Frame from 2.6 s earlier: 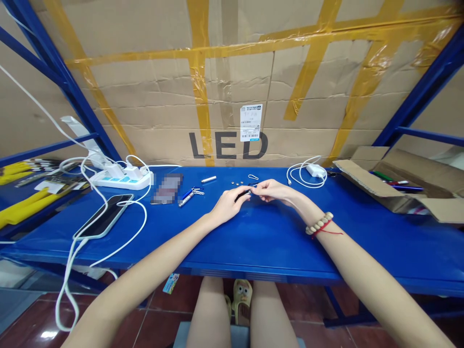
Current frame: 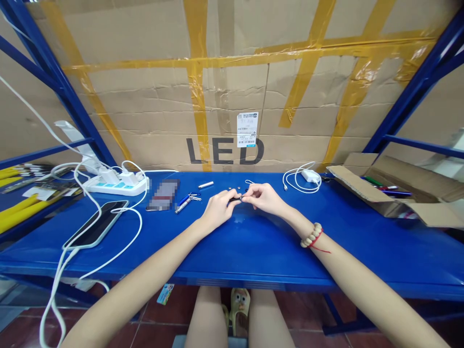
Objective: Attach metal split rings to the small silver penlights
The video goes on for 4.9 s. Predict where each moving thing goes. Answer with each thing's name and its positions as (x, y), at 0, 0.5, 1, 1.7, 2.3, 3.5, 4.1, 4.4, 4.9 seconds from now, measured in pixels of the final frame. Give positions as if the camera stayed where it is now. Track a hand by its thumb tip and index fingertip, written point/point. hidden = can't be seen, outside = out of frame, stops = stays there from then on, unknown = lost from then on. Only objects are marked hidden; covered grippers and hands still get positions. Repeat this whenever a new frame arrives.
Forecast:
black penlight: (236, 198) (235, 197) (236, 197) (234, 195) (228, 194) (225, 192) (229, 194) (229, 194) (230, 190)
left hand: (238, 200)/(238, 202) (239, 199)/(241, 197) (240, 199)/(242, 194) (238, 196)/(240, 192) (235, 196)/(233, 193) (235, 190)/(230, 194) (236, 193)/(232, 197) (236, 192)/(231, 197) (238, 188)/(233, 195)
right hand: (240, 199)/(246, 201) (240, 198)/(247, 201) (240, 199)/(245, 200) (244, 190)/(244, 196) (256, 192)/(251, 189) (237, 197)/(237, 197) (237, 204)/(239, 205) (237, 201)/(240, 205) (242, 188)/(243, 196)

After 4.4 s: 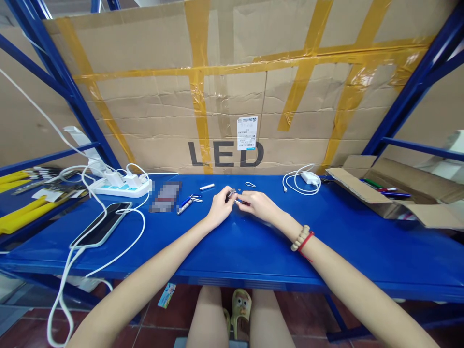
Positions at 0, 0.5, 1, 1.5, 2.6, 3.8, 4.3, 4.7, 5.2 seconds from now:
black penlight: (229, 195) (230, 192) (237, 190) (235, 190) (212, 200) (212, 200) (211, 202) (204, 200) hidden
left hand: (236, 193)/(232, 199) (238, 189)/(234, 196) (240, 193)/(243, 198) (237, 190)/(240, 194) (204, 201)/(206, 194) (205, 186)/(209, 185) (210, 192)/(208, 198) (204, 197)/(203, 199) (210, 191)/(210, 189)
right hand: (238, 203)/(240, 206) (242, 190)/(243, 198) (243, 187)/(239, 191) (242, 188)/(238, 192) (243, 199)/(235, 197) (255, 187)/(249, 186) stops

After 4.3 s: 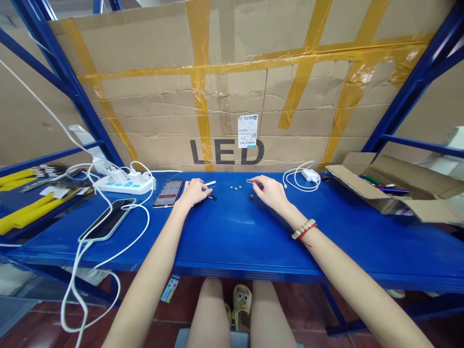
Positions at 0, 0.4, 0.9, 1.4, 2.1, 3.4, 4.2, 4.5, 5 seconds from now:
black penlight: (212, 197) (206, 196) hidden hidden (196, 202) stops
silver penlight: (210, 184) (210, 184) (210, 184) (226, 191) (232, 186) (233, 188) stops
left hand: (212, 188)/(210, 195) (206, 194)/(205, 196) (211, 188)/(212, 186) (221, 191)/(227, 187) (233, 188)/(232, 193) (235, 190)/(233, 191) (235, 194)/(235, 195) stops
right hand: (255, 183)/(249, 182) (255, 183)/(248, 183) (254, 186)/(249, 184) (252, 194)/(247, 190) (239, 198)/(236, 186) (266, 174)/(259, 166) (246, 193)/(244, 194) (246, 195)/(247, 196) (244, 189)/(245, 189)

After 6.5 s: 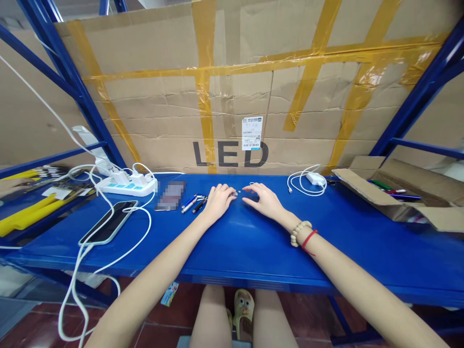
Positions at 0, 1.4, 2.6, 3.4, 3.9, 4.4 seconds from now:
right hand: (243, 199)/(242, 191) (243, 201)/(235, 195) (247, 188)/(246, 190) (242, 195)/(239, 189) (246, 194)/(241, 190) (247, 197)/(243, 194)

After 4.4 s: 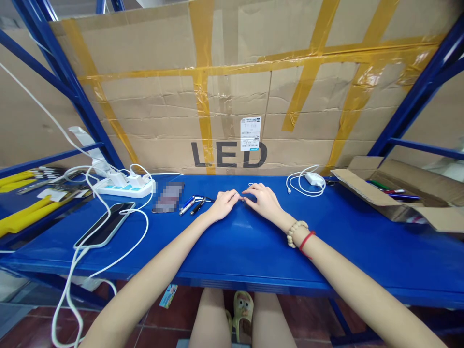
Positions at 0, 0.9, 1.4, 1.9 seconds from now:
left hand: (239, 194)/(240, 203) (242, 198)/(240, 198) (242, 198)/(239, 200) (241, 197)/(241, 193)

